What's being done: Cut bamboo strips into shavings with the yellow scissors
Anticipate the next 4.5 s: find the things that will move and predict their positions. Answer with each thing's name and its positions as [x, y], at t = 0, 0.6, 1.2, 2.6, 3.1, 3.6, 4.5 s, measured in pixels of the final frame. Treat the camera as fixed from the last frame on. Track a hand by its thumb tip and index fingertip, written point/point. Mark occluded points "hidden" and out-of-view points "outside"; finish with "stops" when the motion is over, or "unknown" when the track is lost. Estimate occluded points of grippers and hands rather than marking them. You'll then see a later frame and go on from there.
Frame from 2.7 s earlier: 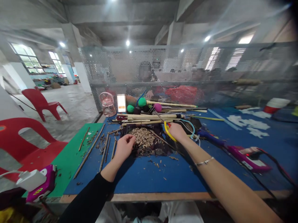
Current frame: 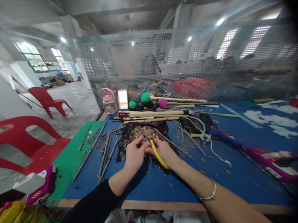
left hand: [150, 142]/[149, 140] [147, 139]/[143, 140] [147, 139]/[145, 138] [151, 145]/[150, 144] [150, 142]/[149, 146] [147, 139]/[145, 138] [146, 138]/[147, 141]
right hand: [145, 149]/[151, 148] [146, 152]/[152, 146] [148, 147]/[153, 147] [149, 146]/[156, 150] [148, 150]/[155, 146] [148, 146]/[154, 148] [145, 147]/[150, 145]

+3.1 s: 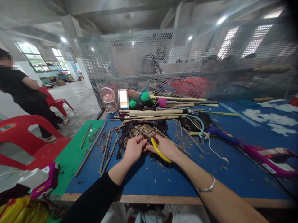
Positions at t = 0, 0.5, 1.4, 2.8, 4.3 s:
yellow-handled scissors: [154, 143] [154, 143] [151, 142] [161, 134] [157, 137]
left hand: [149, 139]/[149, 143] [147, 137]/[145, 136] [146, 136]/[147, 139] [105, 148]/[105, 144] unknown
right hand: [147, 147]/[154, 144] [148, 143]/[154, 146] [144, 145]/[150, 142] [154, 132]/[159, 137] [152, 136]/[156, 140]

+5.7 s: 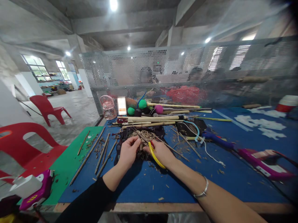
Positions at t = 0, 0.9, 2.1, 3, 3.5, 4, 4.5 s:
yellow-handled scissors: [150, 147] [150, 147] [150, 148] [148, 148] [151, 147] [156, 144] [153, 145]
left hand: [142, 139]/[141, 138] [144, 142]/[145, 143] [141, 139]/[142, 141] [141, 140]/[142, 145] [140, 140]/[141, 143] stops
right hand: [144, 147]/[150, 149] [144, 148]/[151, 148] [144, 147]/[150, 151] [141, 149]/[147, 146] [144, 147]/[150, 151] [150, 144]/[156, 155] [145, 148]/[150, 152]

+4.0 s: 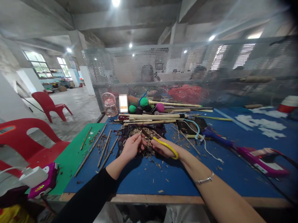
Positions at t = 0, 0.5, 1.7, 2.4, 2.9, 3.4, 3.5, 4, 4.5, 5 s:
yellow-handled scissors: [157, 140] [154, 141] [149, 146] [151, 144] [151, 144] [153, 142] [152, 142] [150, 145] [150, 145] [152, 144]
left hand: [143, 136]/[145, 138] [143, 137]/[145, 139] [143, 138]/[144, 143] [144, 137]/[141, 139] [144, 135]/[143, 139] [140, 133]/[141, 135] [140, 133]/[141, 135] [142, 135]/[142, 141] [141, 137]/[144, 142] [142, 136]/[142, 143]
right hand: [151, 140]/[157, 151] [146, 144]/[151, 149] [143, 148]/[150, 144] [145, 148]/[150, 142] [144, 145]/[149, 146] [146, 143]/[151, 146] [146, 144]/[151, 143] [144, 146]/[150, 145] [143, 146]/[149, 143] [147, 143]/[152, 148]

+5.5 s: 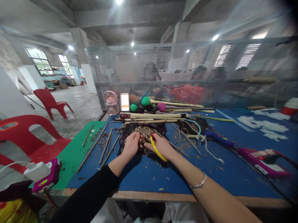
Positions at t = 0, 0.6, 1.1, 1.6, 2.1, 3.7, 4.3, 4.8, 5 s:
right hand: [145, 144]/[150, 140] [144, 146]/[149, 142] [152, 144]/[153, 147] [146, 144]/[153, 145] [147, 144]/[152, 143] [144, 146]/[148, 141] [146, 143]/[151, 144] [144, 146]/[149, 143] [145, 145]/[150, 147]

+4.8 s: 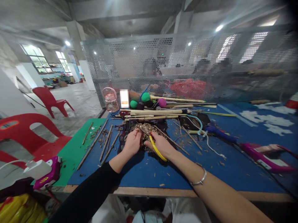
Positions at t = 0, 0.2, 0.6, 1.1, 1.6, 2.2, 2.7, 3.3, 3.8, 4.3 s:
yellow-handled scissors: [151, 141] [152, 140] [155, 136] [165, 131] [168, 131] [153, 138] [154, 139] [156, 137] [153, 139] [156, 137]
long thin bamboo strip: [171, 140] [171, 140] [171, 140] hidden hidden [148, 151] [151, 155] [150, 151] [151, 152] [146, 154]
left hand: [142, 131]/[142, 136] [141, 130]/[142, 137] [142, 129]/[143, 135] [140, 129]/[137, 137] [141, 130]/[142, 134] [144, 129]/[145, 130] [148, 133]/[148, 137] [147, 131]/[148, 134] [146, 131]/[147, 135] [146, 130]/[144, 135]
right hand: [145, 143]/[149, 139] [145, 142]/[150, 144] [148, 139]/[152, 147] [164, 135]/[167, 134] [172, 133]/[172, 133] [146, 143]/[149, 141] [146, 143]/[147, 140] [148, 139]/[152, 145] [146, 142]/[150, 139] [149, 140]/[155, 143]

